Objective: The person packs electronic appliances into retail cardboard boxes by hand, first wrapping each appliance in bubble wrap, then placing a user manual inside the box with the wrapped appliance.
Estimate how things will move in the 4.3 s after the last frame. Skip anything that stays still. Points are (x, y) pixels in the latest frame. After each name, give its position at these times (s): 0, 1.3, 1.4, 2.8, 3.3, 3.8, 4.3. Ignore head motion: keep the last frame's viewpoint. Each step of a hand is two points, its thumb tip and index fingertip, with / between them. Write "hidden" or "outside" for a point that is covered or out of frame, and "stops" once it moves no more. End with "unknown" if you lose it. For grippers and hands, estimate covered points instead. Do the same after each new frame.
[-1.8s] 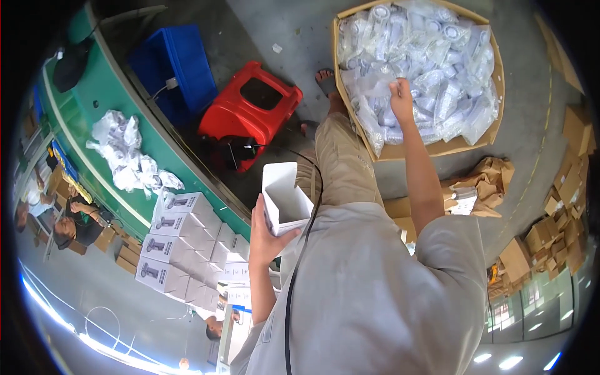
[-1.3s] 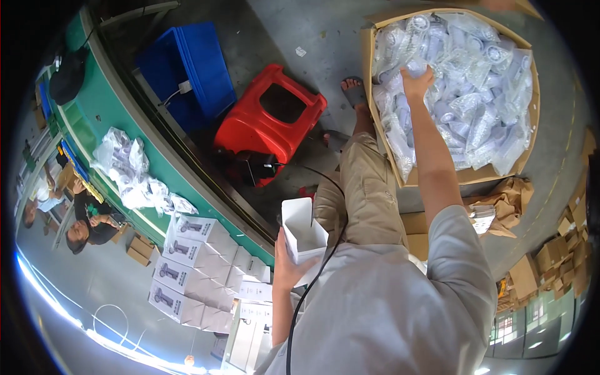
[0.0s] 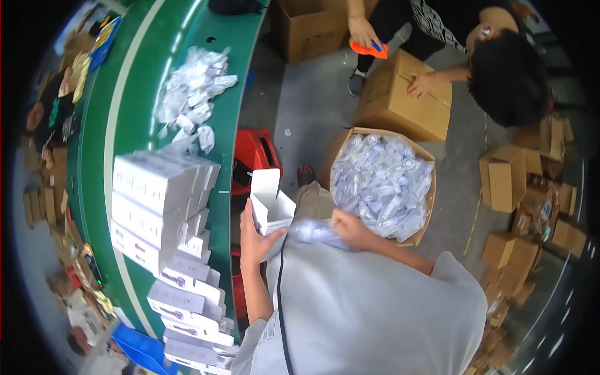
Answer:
white retail box: (271, 206) (256, 224) (255, 225) (232, 278) (223, 253) (223, 249) (223, 234)
bubble-wrapped appliance: (321, 232) (257, 252) (253, 256) (236, 277) (226, 252) (227, 249) (229, 235)
small accessory in clear plastic bag: hidden hidden hidden hidden (222, 118) (221, 119) (214, 232)
left hand: (283, 232)/(248, 199) (273, 238)/(234, 210) (273, 241)/(233, 210) (258, 279)/(218, 289) (251, 260)/(206, 269) (251, 256)/(205, 256) (253, 248)/(209, 237)
right hand: (339, 220)/(336, 219) (269, 246)/(260, 238) (269, 250)/(260, 244) (211, 134)/(216, 118) (228, 124)/(228, 112) (234, 120)/(235, 112) (215, 228)/(203, 216)

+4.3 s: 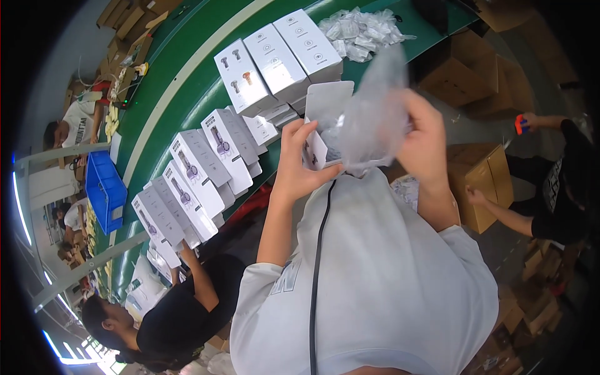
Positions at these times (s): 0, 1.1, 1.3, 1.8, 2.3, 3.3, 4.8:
white retail box: (328, 136) (333, 145) (344, 150) (359, 134) (362, 125) (346, 112) (358, 169)
small accessory in clear plastic bag: (373, 117) (348, 102) (317, 124) (351, 136) (375, 133) (368, 111) hidden
left hand: (337, 169)/(318, 127) (332, 176)/(330, 108) (340, 180)/(338, 113) (359, 171)/(358, 108) (364, 155)/(355, 92) (353, 138)/(346, 96) (363, 146)/(359, 128)
right hand: (377, 116)/(382, 99) (359, 130)/(371, 122) (353, 147)/(354, 135) (369, 160)/(364, 123) (386, 137)/(393, 116) (368, 128)/(371, 123) (375, 142)/(383, 138)

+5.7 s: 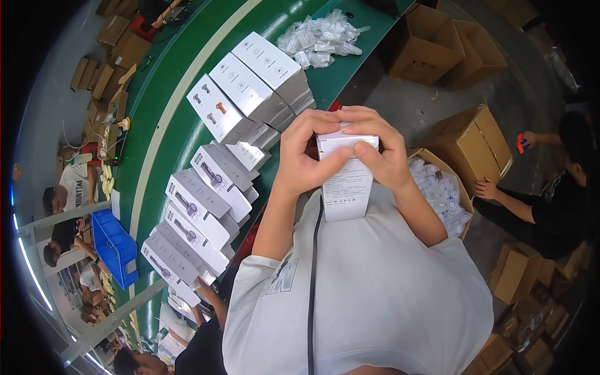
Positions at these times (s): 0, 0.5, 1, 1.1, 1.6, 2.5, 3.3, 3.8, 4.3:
white retail box: (347, 173) (342, 178) (343, 175) (334, 171) (260, 197) (232, 156) stops
white retail box: hidden hidden hidden hidden (209, 175) (209, 175) (216, 177) (250, 209) (323, 219)
left hand: (344, 148)/(336, 130) (338, 147)/(329, 135) (334, 149)/(332, 135) (320, 153)/(316, 137) (233, 208)/(222, 202) (256, 200)/(247, 188) (226, 212)/(208, 201) (258, 228)/(245, 197) (315, 234)/(317, 198)
right hand: (351, 146)/(346, 131) (342, 144)/(337, 136) (346, 140)/(339, 132) (336, 153)/(330, 124) (294, 207)/(269, 173) (261, 194)/(254, 177) (251, 191)/(243, 181) (308, 196)/(285, 195) (378, 192)/(375, 192)

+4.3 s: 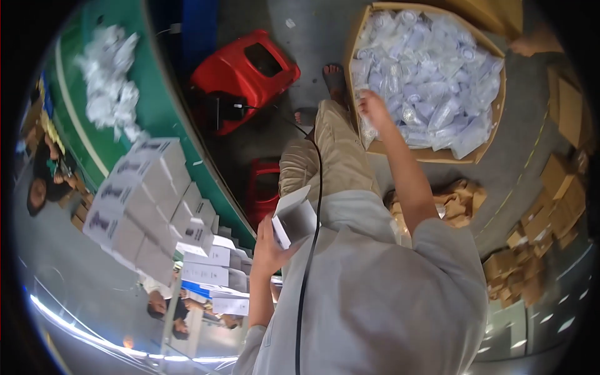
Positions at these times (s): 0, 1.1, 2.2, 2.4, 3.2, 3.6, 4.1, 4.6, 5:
white retail box: (294, 219) (246, 189) (195, 262) (194, 256) (191, 266) (192, 273) (221, 269) (237, 270) (216, 268)
bubble-wrapped appliance: hidden (379, 56) (174, 210) (175, 211) (180, 304) (201, 269) (232, 264) (246, 260) (224, 260)
small accessory in clear plastic bag: hidden hidden hidden hidden hidden hidden hidden (119, 70) (83, 148)
left hand: (296, 245)/(271, 213) (274, 216)/(230, 193) (210, 240)/(181, 263) (210, 232)/(181, 258) (230, 255)/(179, 274) (229, 260)/(188, 284) (253, 259)/(222, 273) (266, 258)/(240, 268) (249, 259)/(219, 270)
right hand: (356, 96)/(353, 96) (433, 34)/(431, 45) (105, 178)/(128, 198) (108, 178)/(126, 195) (177, 301)/(151, 304) (201, 270)/(200, 266) (154, 98)/(154, 88) (123, 80)/(124, 72) (65, 145)/(68, 141)

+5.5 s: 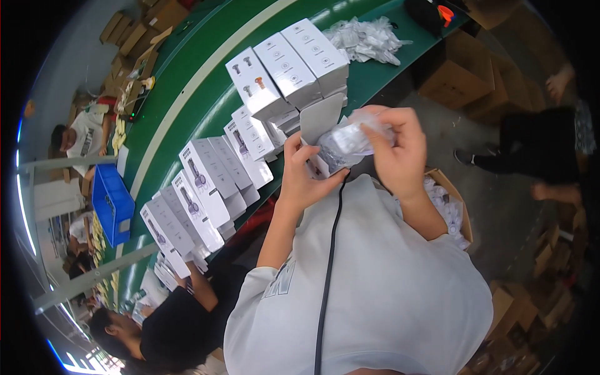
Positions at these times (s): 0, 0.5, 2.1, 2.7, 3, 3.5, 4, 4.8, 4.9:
white retail box: (325, 142) (342, 145) (354, 163) (365, 172) (372, 170) (373, 178) (350, 159) (246, 133) (244, 134)
small accessory in clear plastic bag: (354, 136) (343, 149) hidden hidden hidden hidden hidden hidden hidden
left hand: (343, 171)/(318, 146) (349, 174)/(322, 150) (349, 128)/(338, 127) (367, 132)/(362, 125) (381, 122)/(375, 118) (386, 149)/(389, 134) (347, 153)/(344, 129) (245, 110)/(224, 104) (240, 117)/(223, 114)
right hand: (364, 125)/(371, 111) (340, 166)/(332, 145) (360, 122)/(360, 116) (375, 132)/(376, 128) (390, 126)/(390, 121) (404, 142)/(400, 146) (373, 152)/(373, 135) (342, 183)/(339, 176) (344, 181)/(342, 175)

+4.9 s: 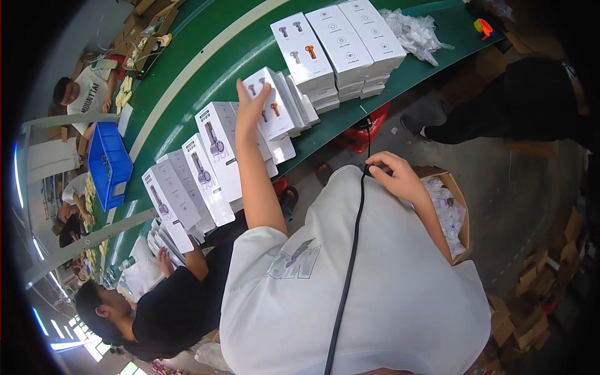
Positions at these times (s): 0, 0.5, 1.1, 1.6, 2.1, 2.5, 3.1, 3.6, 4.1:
white retail box: (271, 103) (276, 98) (283, 91) stops
white retail box: (280, 148) (280, 148) (280, 148) (267, 116) (264, 116) (274, 131) (317, 187) (403, 144) (323, 164)
left hand: (268, 84)/(247, 78) (273, 87)/(269, 81) (260, 85)/(264, 80) (293, 140)/(275, 126) (284, 148)/(277, 128) (285, 169)/(283, 149) (283, 172)/(290, 161) (394, 197)/(380, 103) (328, 207)/(308, 158)

